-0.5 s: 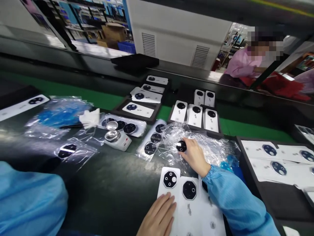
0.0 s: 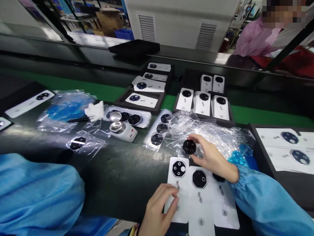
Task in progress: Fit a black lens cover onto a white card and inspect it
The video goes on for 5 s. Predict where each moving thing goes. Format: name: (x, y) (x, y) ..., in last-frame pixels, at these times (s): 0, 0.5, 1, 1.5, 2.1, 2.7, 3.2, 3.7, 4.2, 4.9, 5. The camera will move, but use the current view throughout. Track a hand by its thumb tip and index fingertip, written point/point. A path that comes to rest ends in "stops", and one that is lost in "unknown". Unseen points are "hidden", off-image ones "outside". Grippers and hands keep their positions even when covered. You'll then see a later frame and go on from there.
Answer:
black octagonal lens cover: (189, 147) (184, 181) (183, 176) (179, 168) stops
left hand: (175, 193)/(178, 193) (178, 183)/(172, 191) (175, 181)/(176, 187) (174, 187)/(178, 179) (174, 188)/(178, 178) (174, 187)/(178, 179) (175, 187)/(177, 179) (175, 187)/(177, 179) (175, 187)/(177, 179) (174, 186)/(178, 177) (173, 186)/(178, 177)
right hand: (192, 153)/(185, 137) (192, 186)/(173, 170) (184, 166)/(183, 170) (180, 160)/(179, 165) stops

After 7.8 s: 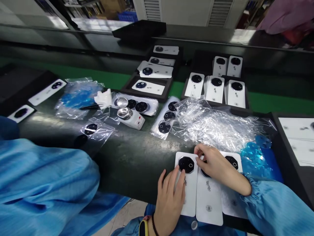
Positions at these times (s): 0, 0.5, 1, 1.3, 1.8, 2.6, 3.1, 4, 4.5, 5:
black octagonal lens cover: (186, 165) (224, 205) hidden hidden hidden hidden outside outside hidden hidden
white card with black characters: (185, 184) (207, 195) (311, 206) (311, 198) (285, 163) (286, 196) (271, 165) (270, 171) (274, 179) (287, 201)
left hand: (180, 183)/(185, 171) (207, 193)/(215, 191) unknown
right hand: (197, 157)/(194, 158) (248, 196)/(245, 190) unknown

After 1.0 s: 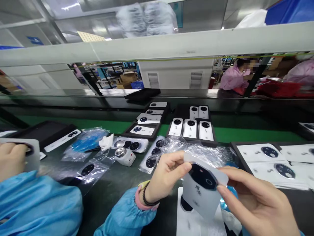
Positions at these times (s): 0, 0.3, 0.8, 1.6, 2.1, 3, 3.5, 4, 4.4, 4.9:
black octagonal lens cover: (203, 176) (206, 167) (201, 161) (200, 166) (196, 153) (196, 153) (197, 159) (202, 168) (204, 177) (206, 185)
white card with black characters: (201, 189) (204, 185) (200, 170) (197, 188) (196, 174) (195, 177) (196, 181) (200, 193) (203, 204) (204, 210)
left hand: (195, 162)/(195, 169) (203, 151)/(200, 159) (192, 154)/(201, 159) (198, 150)/(197, 158) (189, 145)/(195, 148) (194, 154)/(199, 146) (197, 162)/(203, 151) (198, 172)/(204, 158) (198, 183)/(207, 163) (198, 191)/(208, 174)
right hand: (216, 178)/(208, 176) (216, 173)/(210, 167) (213, 160)/(211, 163) (214, 166)/(207, 167) (201, 158)/(196, 150) (202, 150)/(195, 152) (202, 159)/(198, 160) (208, 169)/(215, 181) (209, 178)/(206, 180) (211, 188)/(215, 203)

